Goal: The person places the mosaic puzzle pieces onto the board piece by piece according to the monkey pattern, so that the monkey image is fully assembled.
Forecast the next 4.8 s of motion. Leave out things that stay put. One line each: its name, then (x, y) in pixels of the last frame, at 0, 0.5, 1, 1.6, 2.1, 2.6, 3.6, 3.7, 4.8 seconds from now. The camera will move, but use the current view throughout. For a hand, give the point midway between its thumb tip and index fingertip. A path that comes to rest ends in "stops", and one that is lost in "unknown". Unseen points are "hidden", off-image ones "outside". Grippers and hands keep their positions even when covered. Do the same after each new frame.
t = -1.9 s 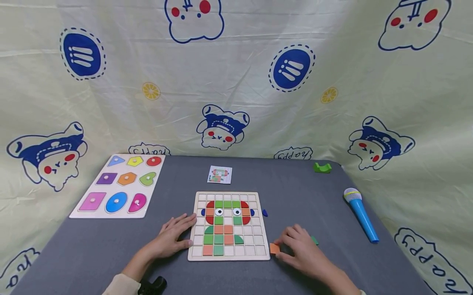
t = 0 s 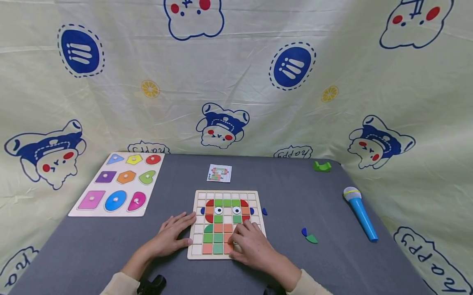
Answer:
green quarter-circle tile: (312, 239) (312, 239) (312, 239) (312, 239) (311, 240) (308, 240) (221, 250) (211, 250) (197, 249)
right hand: (238, 246) (259, 240) (296, 239) (317, 238) (319, 240) (317, 241) (233, 248) (221, 248) (209, 245)

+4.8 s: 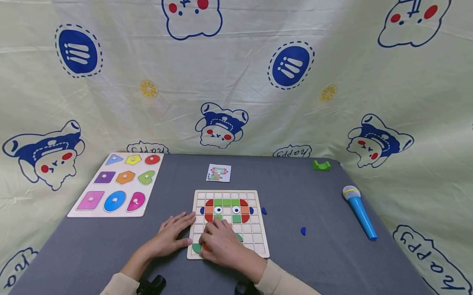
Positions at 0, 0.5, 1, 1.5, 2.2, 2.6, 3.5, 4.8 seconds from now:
small blue semicircle tile: (303, 231) (303, 231) (303, 231) (303, 232) (303, 232) (301, 237) (268, 234) (198, 236)
right hand: (209, 245) (218, 241) (264, 228) (300, 222) (310, 222) (310, 232) (275, 234) (206, 235)

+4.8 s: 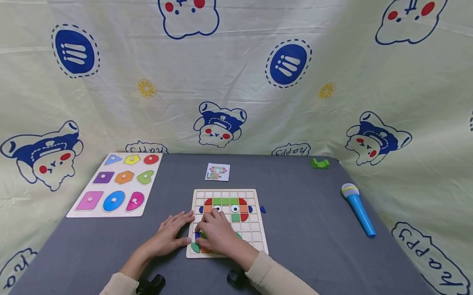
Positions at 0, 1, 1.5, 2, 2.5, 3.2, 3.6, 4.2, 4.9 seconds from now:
small blue semicircle tile: (262, 209) (262, 209) (262, 209) (263, 209) (263, 209) (272, 214) (278, 226) (274, 225) (265, 221)
right hand: (205, 234) (205, 239) (217, 232) (259, 214) (271, 209) (275, 216) (286, 226) (287, 229) (270, 222)

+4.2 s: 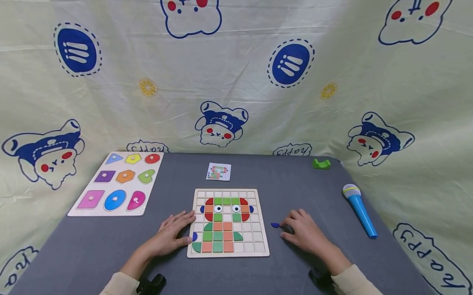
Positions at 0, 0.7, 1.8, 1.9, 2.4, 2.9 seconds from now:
small blue semicircle tile: (276, 225) (266, 221) (202, 225) (201, 225) (200, 226) (197, 226)
right hand: (288, 229) (272, 222) (209, 225) (209, 225) (211, 227) (209, 229)

